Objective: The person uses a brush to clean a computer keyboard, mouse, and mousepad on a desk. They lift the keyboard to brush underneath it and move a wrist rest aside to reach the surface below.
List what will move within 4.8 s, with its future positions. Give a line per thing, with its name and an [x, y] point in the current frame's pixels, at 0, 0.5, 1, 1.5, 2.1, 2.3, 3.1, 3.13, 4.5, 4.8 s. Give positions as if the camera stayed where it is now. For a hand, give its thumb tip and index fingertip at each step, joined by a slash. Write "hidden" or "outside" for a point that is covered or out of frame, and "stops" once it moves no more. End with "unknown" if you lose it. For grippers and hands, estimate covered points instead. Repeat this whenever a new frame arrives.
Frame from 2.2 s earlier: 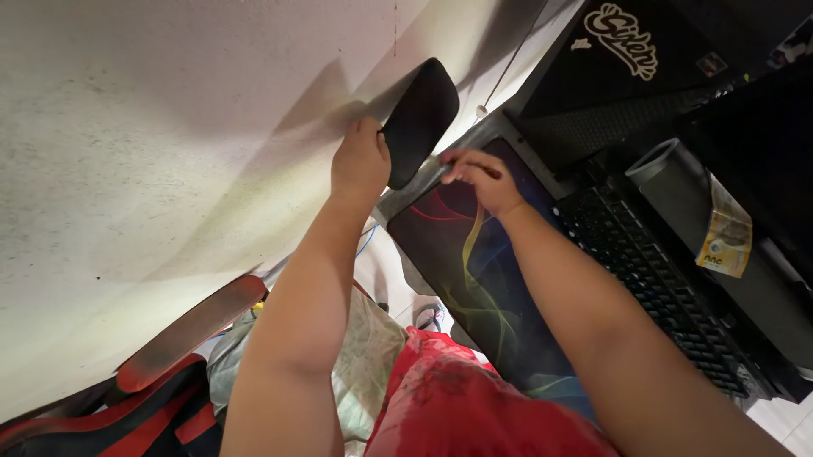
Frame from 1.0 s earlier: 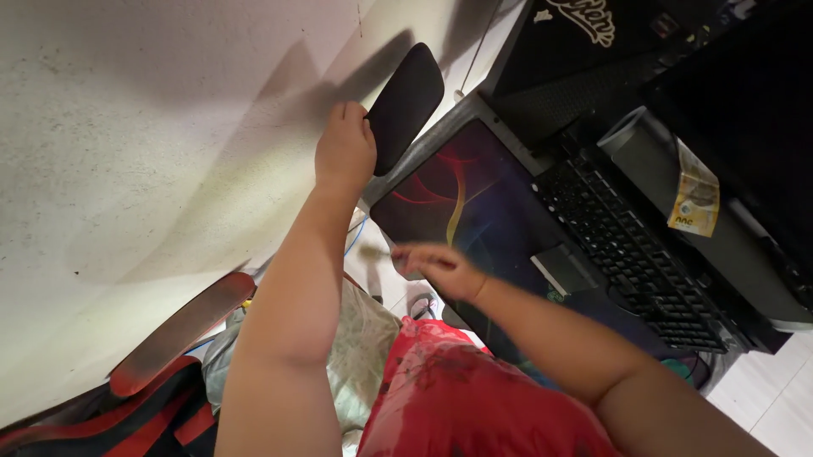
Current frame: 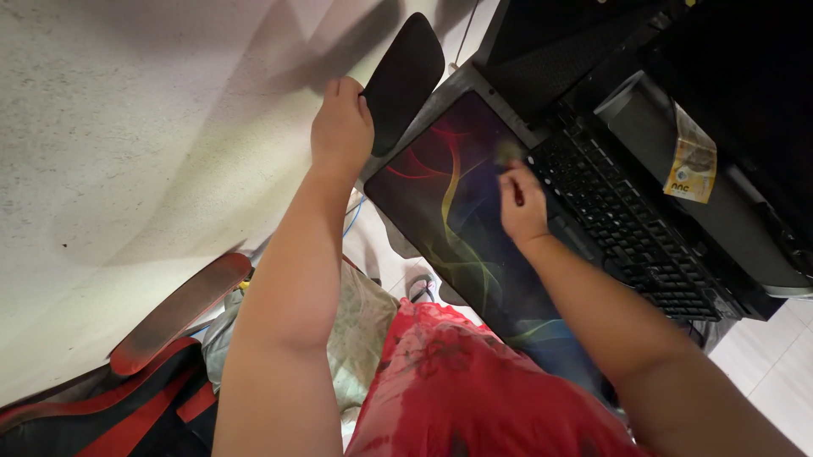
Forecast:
red-handled paintbrush: [512, 171] [469, 164] [490, 120] [410, 197] [489, 104] [444, 87] [384, 232] [388, 221] [532, 85] [518, 106]
black padded wrist rest: [403, 84] [404, 80] [393, 72] [391, 68] [389, 66] [386, 65] [396, 77] [398, 79] [435, 153] [436, 156]
left hand: [361, 99]/[358, 92] [361, 95]/[358, 89] [351, 90]/[348, 85] [349, 88]/[346, 81] [346, 90]/[341, 83] [345, 91]/[341, 84] [351, 93]/[349, 87] [353, 95]/[350, 87] [402, 187]/[392, 152] [401, 188]/[392, 155]
right hand: [486, 200]/[484, 199] [486, 168]/[483, 169] [480, 141]/[474, 140] [443, 179]/[433, 169] [474, 123]/[480, 117] [456, 104]/[457, 97] [414, 216]/[405, 210] [413, 222]/[403, 217] [506, 147]/[508, 141] [496, 156]/[499, 148]

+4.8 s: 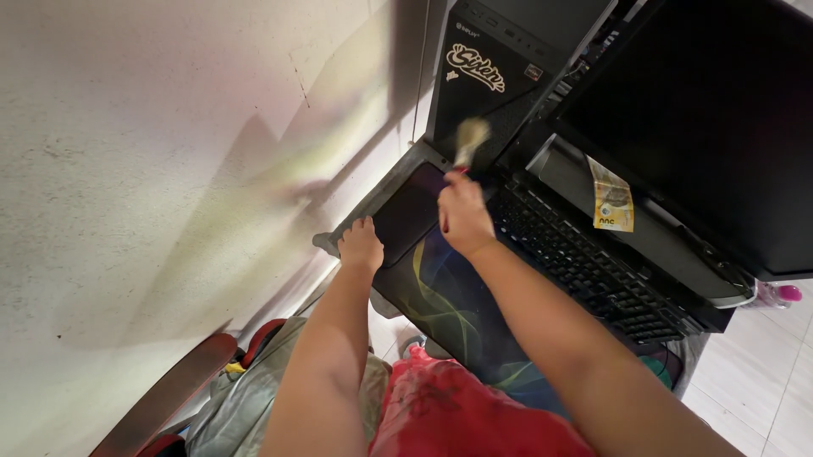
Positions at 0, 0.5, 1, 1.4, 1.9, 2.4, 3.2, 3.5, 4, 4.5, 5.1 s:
red-handled paintbrush: [461, 165] [484, 183] [531, 137] [539, 123] [505, 161] [457, 184] [441, 159] [434, 162] [473, 174] [492, 172] [485, 107]
right hand: [451, 208]/[453, 201] [480, 209]/[481, 207] [493, 193]/[494, 184] [504, 180]/[504, 169] [473, 199]/[475, 197] [438, 205]/[439, 200] [423, 197]/[424, 187] [436, 194]/[438, 191] [470, 203]/[470, 201] [482, 210]/[483, 208] [462, 172]/[461, 168]

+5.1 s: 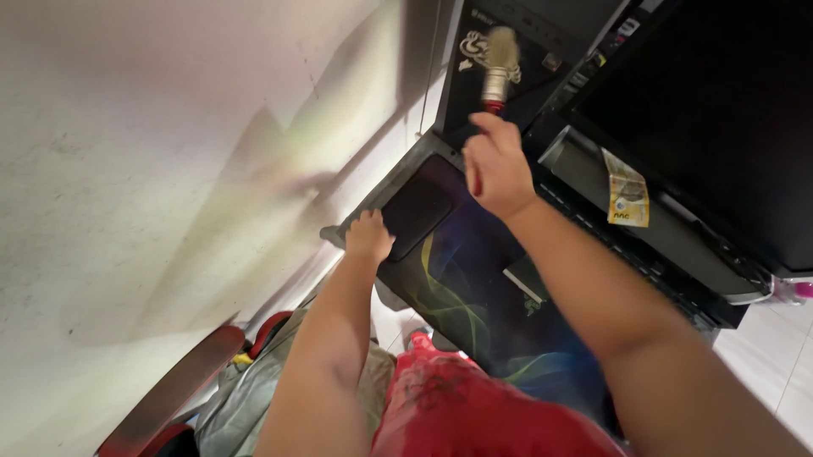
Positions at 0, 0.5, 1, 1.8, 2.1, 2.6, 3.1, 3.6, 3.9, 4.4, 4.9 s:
red-handled paintbrush: [492, 102] [472, 59] [437, 149] [467, 151] [510, 144] [486, 175] [499, 186] [579, 247] [617, 278] [648, 315] [624, 319]
left hand: [393, 236]/[376, 210] [423, 92]/[416, 55] [486, 54]/outside [482, 59]/outside [485, 60]/outside [486, 59]/[488, 7] [498, 97]/[498, 36] [547, 207]/[558, 179] [557, 222]/[568, 197] [562, 237]/[574, 206] [568, 244]/[582, 207]
right hand: [467, 170]/[467, 166] [466, 120]/[467, 118] [434, 157]/[432, 137] [465, 184]/[463, 177] [495, 182]/[495, 181] [472, 198]/[472, 193] [497, 225]/[499, 219] [560, 295]/[561, 283] [608, 325]/[608, 315] [640, 366]/[642, 357] [620, 375]/[617, 359]

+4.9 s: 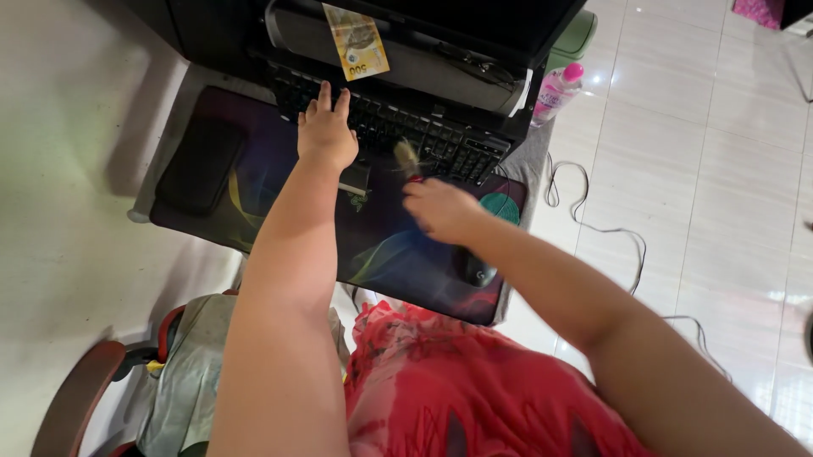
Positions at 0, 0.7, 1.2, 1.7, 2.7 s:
red-handled paintbrush: [413, 178] [421, 204] [395, 222] [341, 177] [266, 153]
small black box with a silver edge: [354, 178] [354, 178] [367, 173] [246, 147] [203, 144]
left hand: [352, 132]/[344, 89] [357, 127]/[346, 81] [382, 184]/[335, 140] [272, 157]/[199, 116] [229, 156]/[143, 115]
right hand: [432, 229]/[423, 217] [434, 239]/[435, 235] [413, 262]/[414, 259] [337, 229]/[335, 222] [285, 197]/[276, 192]

